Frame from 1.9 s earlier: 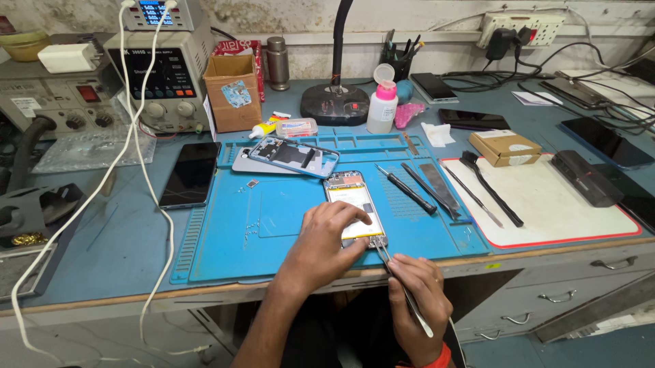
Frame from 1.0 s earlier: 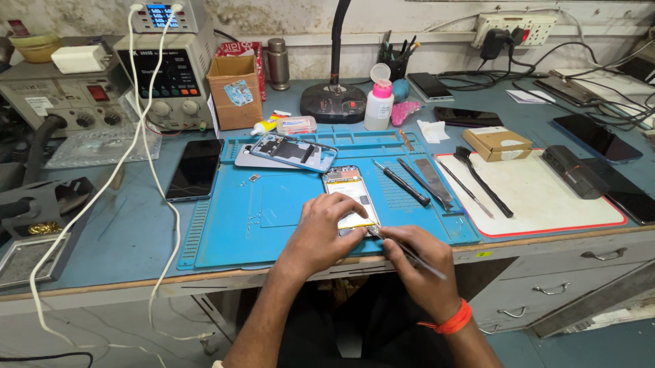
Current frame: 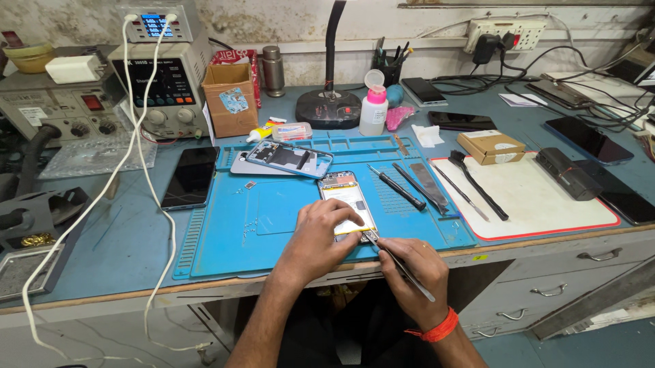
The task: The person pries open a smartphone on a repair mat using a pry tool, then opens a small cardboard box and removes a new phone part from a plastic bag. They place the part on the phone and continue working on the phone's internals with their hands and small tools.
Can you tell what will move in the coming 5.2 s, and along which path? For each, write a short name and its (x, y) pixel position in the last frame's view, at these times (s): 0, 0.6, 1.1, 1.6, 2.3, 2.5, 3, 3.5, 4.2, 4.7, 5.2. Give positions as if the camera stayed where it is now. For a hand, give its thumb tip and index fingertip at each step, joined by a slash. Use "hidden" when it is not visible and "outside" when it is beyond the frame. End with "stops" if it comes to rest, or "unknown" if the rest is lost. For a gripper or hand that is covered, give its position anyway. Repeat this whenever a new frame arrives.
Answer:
silver metal tweezers: (401, 267) (406, 267) (407, 267) (417, 263) (418, 263) (416, 265) (412, 269) (409, 268) (413, 259) (423, 235) (434, 242)
right hand: (384, 252)/(383, 239) (387, 252)/(386, 240) (387, 251)/(388, 238) (398, 250)/(405, 240) (399, 253)/(408, 248) (397, 256)/(407, 249) (392, 261)/(402, 256) (390, 261)/(403, 254) (394, 250)/(407, 246) (403, 228)/(405, 231) (418, 232)/(417, 230)

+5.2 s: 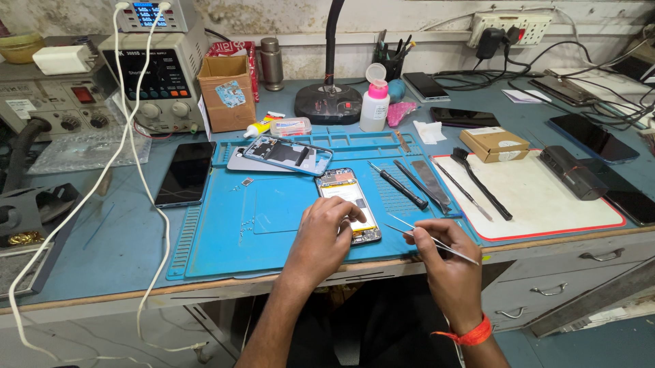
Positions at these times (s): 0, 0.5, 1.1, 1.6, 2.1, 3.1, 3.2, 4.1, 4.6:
silver metal tweezers: (435, 241) (399, 268) (393, 273) (387, 281) (385, 281) (404, 279) (404, 280) (405, 280) (432, 262)
left hand: (348, 226)/(359, 222) (344, 221)/(354, 211) (345, 221)/(355, 211) (342, 224)/(355, 215) (344, 223)/(355, 214) (351, 226)/(358, 209) (351, 227)/(357, 209) (355, 225)/(357, 204) (357, 225)/(355, 203)
right hand: (419, 231)/(417, 228) (383, 261)/(389, 252) (378, 264)/(385, 256) (372, 269)/(374, 261) (371, 272)/(372, 262) (391, 269)/(398, 259) (391, 269)/(398, 259) (391, 270)/(399, 260) (417, 257)/(450, 251)

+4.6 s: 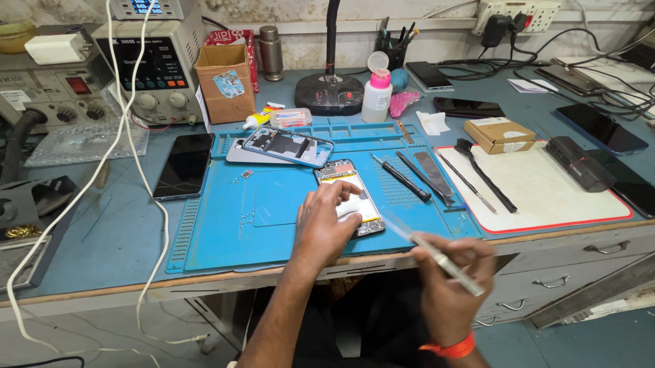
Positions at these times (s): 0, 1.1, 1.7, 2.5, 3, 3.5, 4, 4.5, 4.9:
silver metal tweezers: (435, 256) (386, 192) (386, 192) (386, 192) (386, 192) (386, 192) (386, 192) (389, 188) (378, 186)
black precision screwdriver: (403, 180) (400, 174) (415, 193) (411, 177) (398, 183) (409, 177) (414, 163) (392, 173) (392, 173)
left hand: (358, 218)/(356, 195) (343, 201)/(344, 184) (347, 201)/(348, 185) (348, 203)/(349, 191) (348, 204)/(349, 192) (349, 205)/(351, 193) (375, 237)/(374, 203) (363, 236)/(377, 202) (360, 233)/(373, 202)
right hand: (419, 250)/(453, 244) (414, 188)/(425, 183) (415, 183)/(420, 182) (406, 189)/(408, 163) (396, 195)/(404, 156) (408, 187)/(422, 149) (416, 178)/(423, 161) (407, 203)/(407, 182) (406, 195)/(401, 168)

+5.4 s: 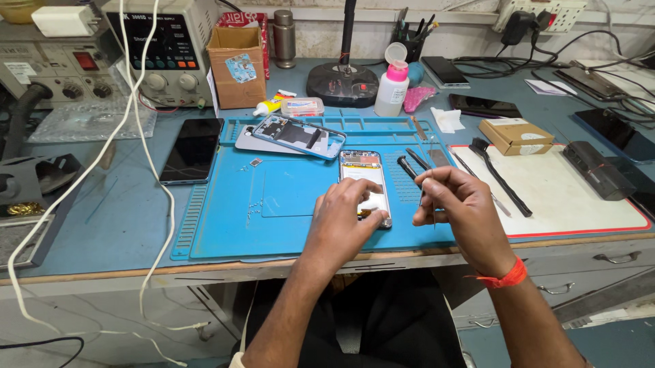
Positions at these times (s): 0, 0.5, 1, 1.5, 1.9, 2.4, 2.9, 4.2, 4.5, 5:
silver metal tweezers: (430, 190) (416, 185) (408, 183) (413, 179) (412, 180) (422, 178) (417, 187) (419, 187) (418, 187) (444, 174)
left hand: (384, 215)/(377, 194) (384, 208)/(375, 189) (382, 210)/(374, 192) (381, 209)/(374, 191) (381, 210)/(375, 192) (379, 209)/(374, 192) (371, 216)/(376, 194) (362, 232)/(367, 200) (363, 232)/(365, 203) (364, 233)/(365, 219)
right hand: (430, 184)/(419, 185) (423, 181)/(419, 181) (412, 182)/(413, 177) (410, 174)/(411, 172) (408, 175)/(411, 163) (413, 177)/(417, 164) (410, 182)/(411, 173) (406, 185)/(405, 176) (406, 184)/(405, 177) (430, 173)/(424, 167)

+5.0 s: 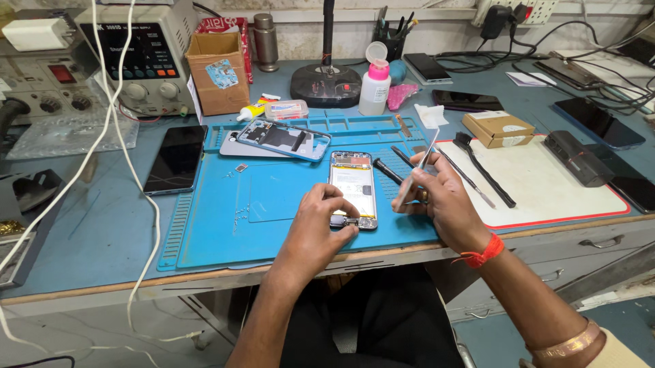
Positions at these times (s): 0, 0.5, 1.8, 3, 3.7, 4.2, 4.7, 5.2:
silver metal tweezers: (417, 171) (392, 177) (379, 182) (374, 182) (372, 185) (394, 168) (385, 174) (385, 174)
right hand: (417, 169)/(411, 163) (385, 192)/(393, 177) (377, 189)/(386, 176) (370, 180)/(377, 186) (367, 180)/(375, 188) (389, 176)/(397, 166) (365, 224)/(368, 201) (370, 220)/(372, 203)

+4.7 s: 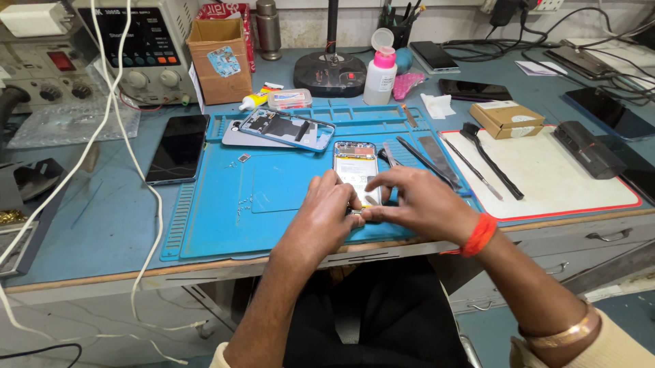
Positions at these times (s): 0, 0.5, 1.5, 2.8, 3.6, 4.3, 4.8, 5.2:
small charging circuit board: (366, 214) (363, 213) (358, 214) (364, 214) (362, 205) (357, 195) (350, 210) (298, 223)
left hand: (363, 224)/(353, 207) (365, 224)/(355, 207) (355, 226)/(357, 208) (353, 223)/(354, 211) (348, 208)/(346, 202) (343, 202)/(344, 193) (333, 218)/(331, 206) (288, 231)/(286, 218)
right hand: (369, 216)/(372, 192) (374, 212)/(376, 194) (368, 216)/(373, 204) (385, 218)/(386, 207) (379, 224)/(382, 208) (390, 215)/(392, 210) (480, 142)/(514, 112) (470, 136)/(518, 97)

